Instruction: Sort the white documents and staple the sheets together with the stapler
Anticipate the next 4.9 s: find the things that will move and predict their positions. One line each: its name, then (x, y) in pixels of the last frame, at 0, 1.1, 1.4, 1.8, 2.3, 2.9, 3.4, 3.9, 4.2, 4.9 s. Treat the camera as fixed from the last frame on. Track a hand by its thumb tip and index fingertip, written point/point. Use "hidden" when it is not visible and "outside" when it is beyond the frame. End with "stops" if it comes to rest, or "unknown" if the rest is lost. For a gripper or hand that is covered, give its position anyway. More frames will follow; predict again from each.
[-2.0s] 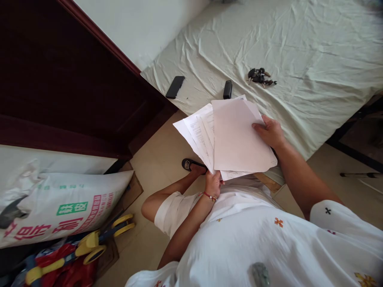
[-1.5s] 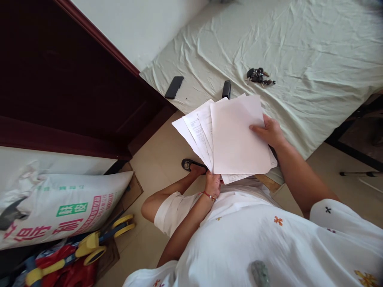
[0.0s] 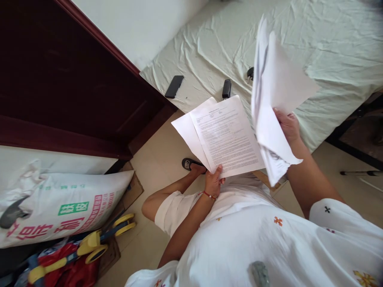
stack of white paper documents: (233, 136) (243, 128) (252, 124) (255, 128) (240, 138) (238, 137) (240, 135) (240, 136) (246, 129) (242, 142)
left hand: (224, 164)/(220, 160) (222, 163)/(225, 166) stops

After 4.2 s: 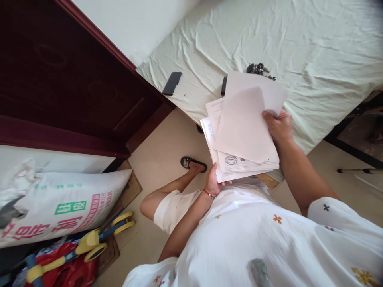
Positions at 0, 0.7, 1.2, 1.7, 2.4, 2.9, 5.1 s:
stack of white paper documents: (245, 128) (241, 140) (240, 142) (242, 137) (241, 137) (240, 134) (246, 127)
left hand: (218, 160)/(228, 165) (224, 163)/(226, 163) (220, 162)/(225, 165) (217, 162)/(226, 163) (227, 166)/(226, 166) (227, 163)/(226, 164) unknown

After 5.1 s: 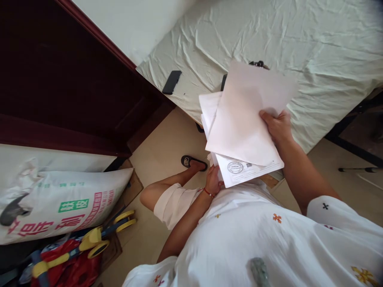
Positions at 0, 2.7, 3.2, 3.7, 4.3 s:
stack of white paper documents: (245, 125) (245, 135) (239, 144) (239, 143) (243, 136)
right hand: (260, 111)/(263, 109) (252, 122)/(257, 120) (245, 132)/(247, 132) (251, 127)/(251, 117) (252, 115)/(254, 114)

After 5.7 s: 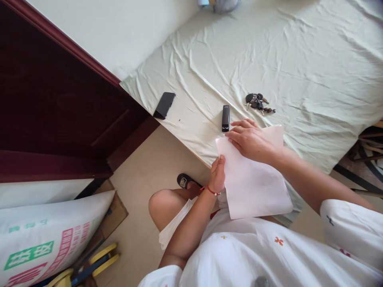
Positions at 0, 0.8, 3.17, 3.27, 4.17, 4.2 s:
stack of white paper documents: (254, 175) (246, 176) (248, 163) stops
left hand: (225, 154)/(231, 152) (215, 155)/(220, 155) (224, 132)/(222, 135) (224, 132)/(222, 135) (220, 131)/(231, 126) (220, 131)/(230, 125)

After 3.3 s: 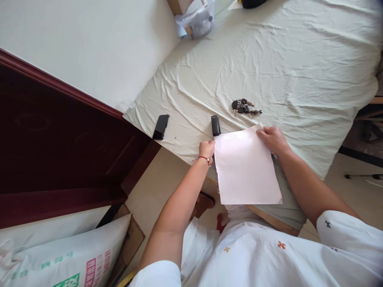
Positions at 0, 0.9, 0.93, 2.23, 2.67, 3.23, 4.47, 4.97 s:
stack of white paper documents: (246, 167) (247, 168) (248, 168) (242, 172) (243, 172) (239, 167) (235, 163) (243, 152)
left hand: (217, 141)/(216, 144) (213, 140)/(222, 134) (212, 140)/(220, 133) (220, 174)/(221, 171) (221, 174)/(223, 174) (220, 173)/(219, 167) (214, 164)/(215, 161) (215, 162)/(215, 158)
right hand: (253, 132)/(257, 138) (254, 132)/(257, 138) (253, 132)/(257, 138) (252, 150)/(253, 145) (252, 150)/(254, 145) (253, 145)/(253, 142) (278, 127)/(272, 132) (273, 133)/(278, 134)

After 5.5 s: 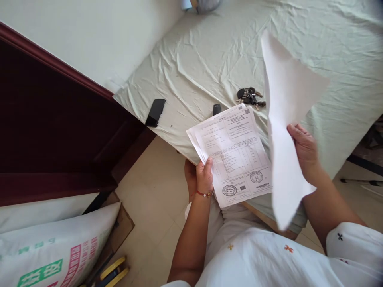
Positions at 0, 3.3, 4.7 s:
stack of white paper documents: (233, 155) (242, 157) (248, 153)
right hand: (285, 127)/(290, 133) (281, 129)/(281, 129) unknown

